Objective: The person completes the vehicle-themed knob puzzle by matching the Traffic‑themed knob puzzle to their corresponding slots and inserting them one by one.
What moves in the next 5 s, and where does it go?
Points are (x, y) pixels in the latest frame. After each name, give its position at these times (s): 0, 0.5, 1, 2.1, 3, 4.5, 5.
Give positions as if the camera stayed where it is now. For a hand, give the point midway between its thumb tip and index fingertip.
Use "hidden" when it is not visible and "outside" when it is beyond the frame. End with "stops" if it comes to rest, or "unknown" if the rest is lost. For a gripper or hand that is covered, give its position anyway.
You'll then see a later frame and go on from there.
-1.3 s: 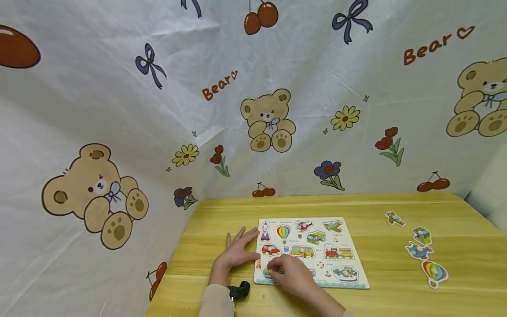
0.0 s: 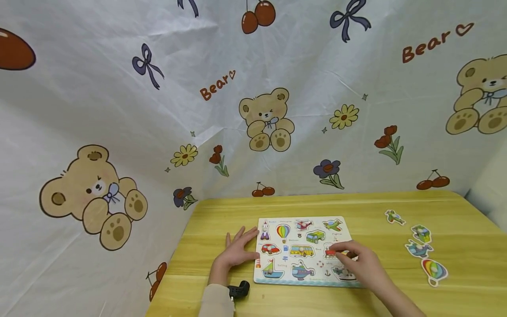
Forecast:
hot air balloon puzzle piece: (434, 270) (434, 270) hidden (436, 270) (434, 272) (405, 260) (379, 247)
right hand: (336, 253) (377, 248) (414, 253) (440, 269) (442, 274) (410, 256) (385, 245)

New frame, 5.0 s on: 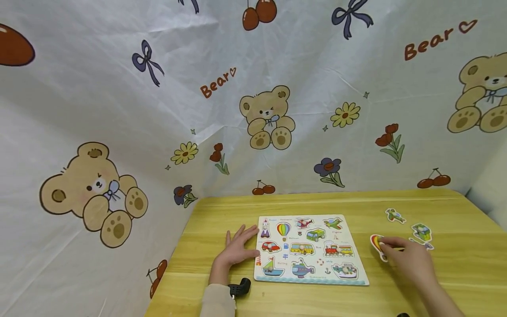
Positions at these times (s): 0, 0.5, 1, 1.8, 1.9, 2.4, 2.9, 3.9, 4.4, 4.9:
hot air balloon puzzle piece: (379, 246) (352, 235) (326, 229) (298, 230) (295, 231) (285, 231) stops
right hand: (385, 244) (358, 234) (330, 230) (301, 230) (299, 230) (291, 231) (289, 231) (285, 230) (286, 228) (307, 220)

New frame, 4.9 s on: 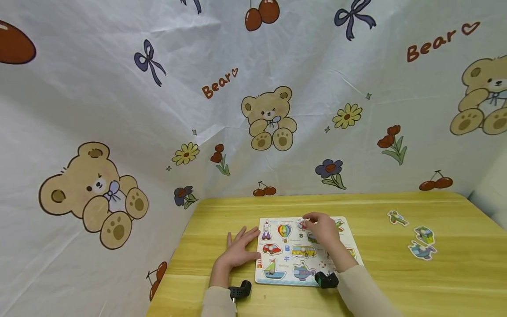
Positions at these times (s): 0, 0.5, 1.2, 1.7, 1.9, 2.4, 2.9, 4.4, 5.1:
green truck puzzle piece: (425, 234) (425, 234) (425, 234) (425, 234) (421, 233) (420, 233) (419, 233) (419, 232) (393, 222)
right hand: (309, 221) (341, 218) (389, 219) (427, 224) (432, 229) (429, 231) (428, 233) (428, 232) (402, 222)

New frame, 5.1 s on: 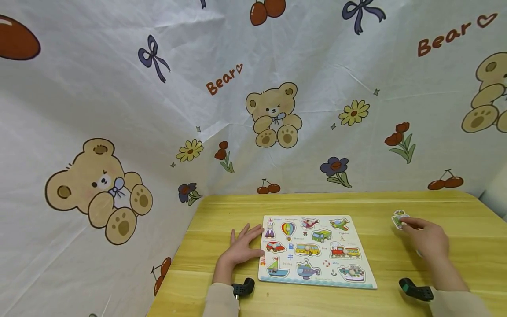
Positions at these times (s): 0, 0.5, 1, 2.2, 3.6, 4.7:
green truck puzzle piece: (400, 222) (377, 224) (356, 226) (321, 235) stops
right hand: (409, 222) (385, 225) (362, 228) (328, 235) (323, 238) (360, 226)

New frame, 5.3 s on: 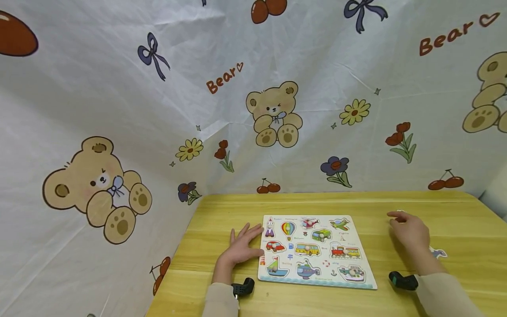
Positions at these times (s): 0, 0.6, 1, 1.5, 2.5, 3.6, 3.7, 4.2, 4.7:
green airplane puzzle piece: (404, 217) (403, 215) (403, 216) (400, 218) (383, 218) (348, 222) (345, 222) (340, 224) (340, 224)
right hand: (396, 218) (409, 215) (410, 215) (405, 218) (389, 216) (352, 219) (350, 220) (343, 223) (342, 223)

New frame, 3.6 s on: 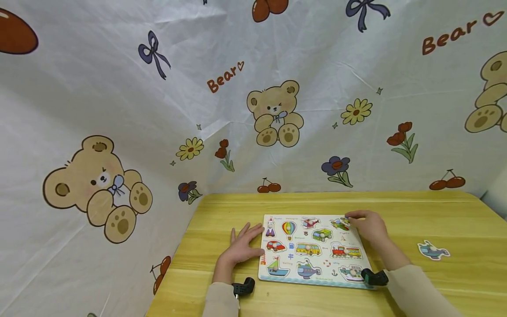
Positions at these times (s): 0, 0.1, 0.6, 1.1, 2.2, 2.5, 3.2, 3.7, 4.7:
right hand: (352, 219) (350, 220) (344, 223) (343, 223) (345, 223) (351, 220) (399, 222) (424, 229) (438, 247)

